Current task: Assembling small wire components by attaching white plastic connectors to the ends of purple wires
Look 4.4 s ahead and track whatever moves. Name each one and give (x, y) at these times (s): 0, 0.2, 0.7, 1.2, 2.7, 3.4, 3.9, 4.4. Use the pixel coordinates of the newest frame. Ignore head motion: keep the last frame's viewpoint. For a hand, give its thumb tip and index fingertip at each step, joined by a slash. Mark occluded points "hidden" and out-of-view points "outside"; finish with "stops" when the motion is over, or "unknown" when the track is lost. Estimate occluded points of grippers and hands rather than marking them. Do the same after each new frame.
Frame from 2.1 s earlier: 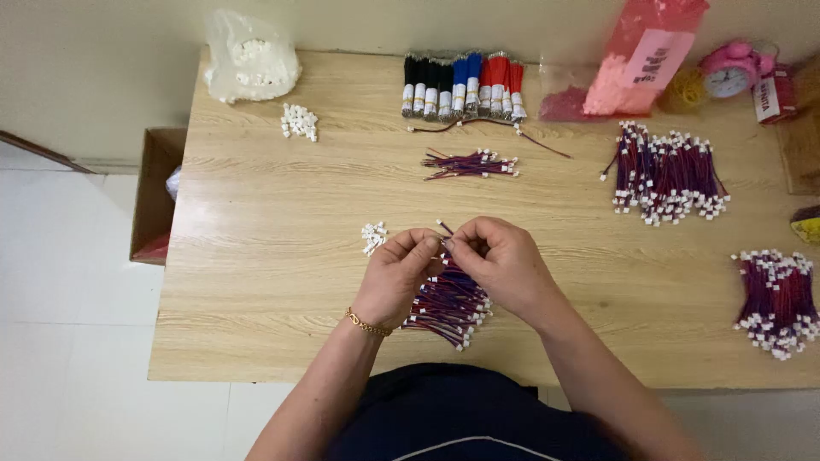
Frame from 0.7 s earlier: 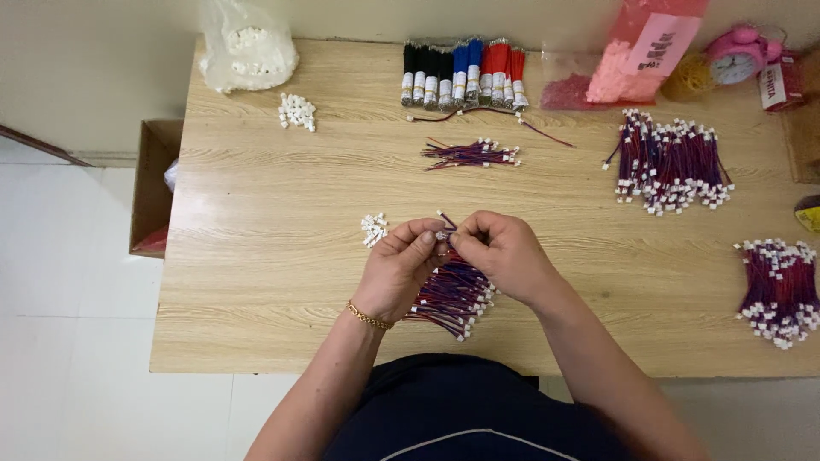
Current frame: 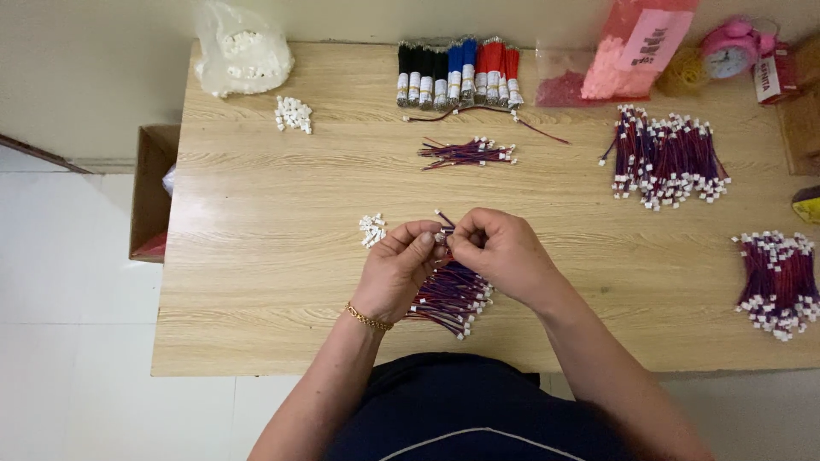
right hand: (452, 243)/(458, 247) (454, 243)/(461, 246) (451, 245)/(458, 249) (449, 233)/(447, 235) (462, 227)/(470, 233) (465, 223)/(473, 233) (462, 227)/(471, 239) (455, 242)/(461, 240)

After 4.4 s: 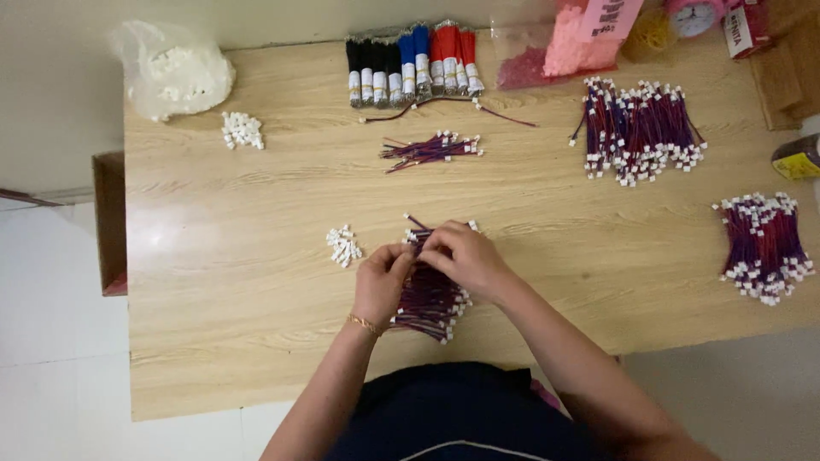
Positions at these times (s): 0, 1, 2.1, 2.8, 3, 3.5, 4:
purple and red wire set: hidden (439, 197) (402, 243) (401, 236) (400, 234) (401, 235) (394, 278)
left hand: (410, 254)/(412, 251) (424, 217)/(421, 186) (395, 245)/(404, 247) (392, 233)/(395, 232) (389, 233)/(392, 231) (389, 235)/(388, 232) (390, 284)/(391, 280)
right hand: (422, 252)/(429, 248) (448, 206)/(456, 197) (407, 243)/(410, 239) (409, 240)/(413, 245) (412, 241)/(412, 245) (411, 238)/(406, 228) (400, 284)/(400, 279)

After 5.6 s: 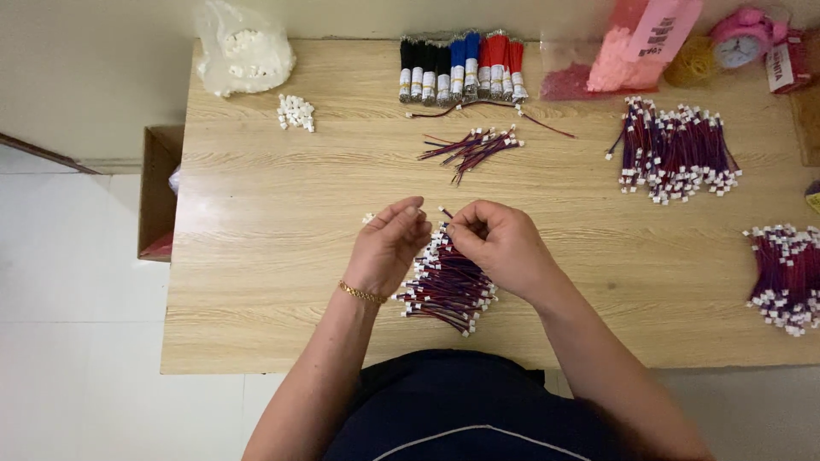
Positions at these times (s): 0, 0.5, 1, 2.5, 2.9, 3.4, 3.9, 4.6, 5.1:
purple and red wire set: hidden hidden hidden hidden hidden hidden hidden (502, 145) (491, 195)
white plastic connector: hidden (432, 223) (435, 225) (452, 220) (450, 217) hidden hidden hidden hidden
left hand: (414, 211)/(420, 202) (421, 224)/(430, 213) (423, 227)/(432, 216) (440, 219)/(449, 214) (439, 216)/(449, 211) (449, 222)/(452, 217) (435, 251)/(434, 249) (445, 197)/(452, 187) (497, 197)/(501, 188)
right hand: (453, 234)/(454, 235) (443, 232)/(447, 236) (447, 230)/(454, 235) (465, 227)/(475, 234) (465, 221)/(471, 231) (461, 222)/(471, 232) (513, 167)/(514, 163) (533, 142)/(530, 135) (514, 203)/(506, 192)

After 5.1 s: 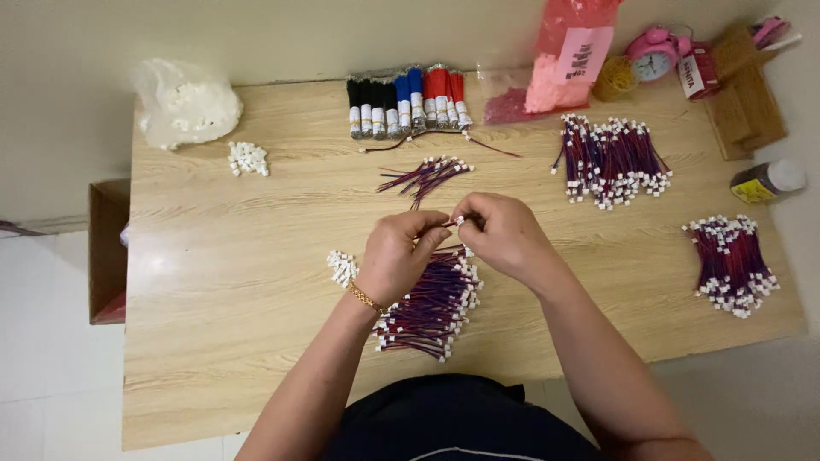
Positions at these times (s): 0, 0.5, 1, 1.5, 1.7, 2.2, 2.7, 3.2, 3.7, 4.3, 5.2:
purple and red wire set: (442, 225) (446, 231) (420, 254) (416, 246) (416, 249) (407, 276) (412, 274) (419, 268) (420, 260) (418, 261) (420, 250)
white plastic connector: hidden hidden hidden hidden hidden hidden hidden hidden (384, 241) (404, 253) hidden
left hand: (447, 227)/(451, 218) (408, 249)/(414, 249) (412, 255)/(418, 257) (395, 243)/(403, 242) (406, 248)/(408, 249) (399, 277)/(399, 279) (352, 261)/(349, 254) (352, 256)/(347, 259) (378, 236)/(388, 227) (391, 250)/(401, 245) (404, 249)/(411, 246)
right hand: (465, 230)/(456, 221) (482, 214)/(482, 201) (424, 252)/(426, 251) (428, 254)/(428, 253) (426, 252)/(425, 253) (411, 274)/(410, 271) (413, 275)/(414, 276) (421, 268)/(421, 272) (426, 263)/(428, 267) (420, 266)/(426, 272) (416, 260)/(427, 263)

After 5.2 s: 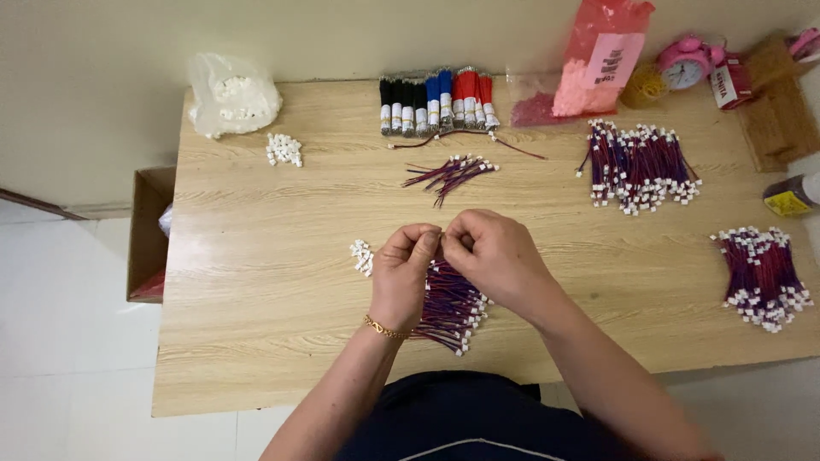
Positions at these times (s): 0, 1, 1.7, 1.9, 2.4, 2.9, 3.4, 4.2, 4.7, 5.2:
purple and red wire set: hidden hidden hidden hidden hidden (468, 179) (494, 208) (481, 237) (449, 238) (447, 237)
left hand: (428, 233)/(434, 231) (427, 230)/(428, 222) (437, 232)/(436, 227) (438, 240)/(437, 236) (431, 245)/(430, 241) (432, 240)/(431, 231) (490, 217)/(484, 187) (435, 245)/(438, 248) (418, 228)/(433, 229) (433, 240)/(439, 240)
right hand: (440, 240)/(450, 245) (454, 243)/(462, 251) (456, 237)/(468, 248) (452, 249)/(458, 253) (443, 248)/(447, 247) (495, 177)/(496, 171) (515, 212)/(514, 197) (492, 245)/(492, 216) (462, 244)/(464, 245) (459, 239)/(457, 241)

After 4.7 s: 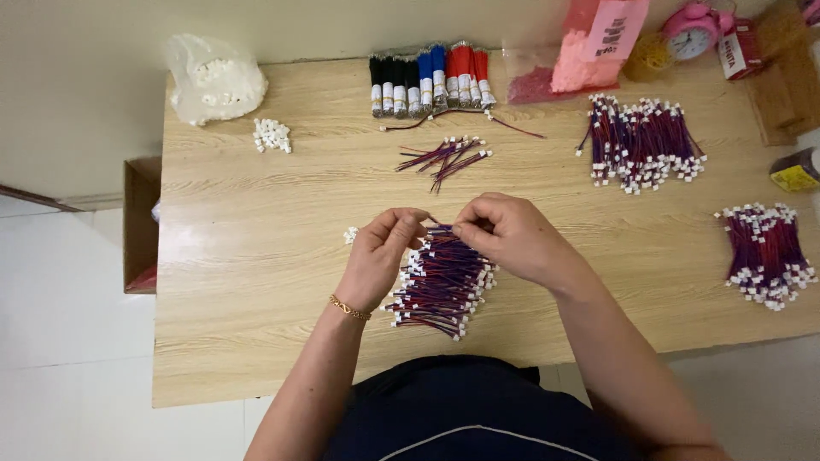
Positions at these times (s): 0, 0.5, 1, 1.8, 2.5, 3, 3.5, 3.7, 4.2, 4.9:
purple and red wire set: (443, 225) (442, 223) (422, 275) (439, 219) (442, 230) (443, 231) (439, 223) (436, 224) (441, 220) hidden
white plastic connector: hidden hidden hidden (402, 212) (430, 228) (435, 231) (430, 223) (427, 221) (429, 221) hidden
left hand: (412, 215)/(427, 216) (428, 227)/(434, 226) (408, 275)/(406, 266) (401, 213)/(396, 202) (420, 229)/(429, 219) (426, 230)/(432, 222) (422, 219)/(429, 214) (418, 216)/(427, 212) (420, 219)/(426, 214) (429, 246)/(428, 246)
right hand: (457, 231)/(459, 232) (454, 225)/(452, 227) (429, 274)/(431, 274) (443, 227)/(445, 228) (447, 238)/(452, 242) (448, 236)/(452, 240) (445, 223)/(441, 216) (440, 228)/(441, 231) (444, 222)/(455, 230) (457, 219)/(462, 217)

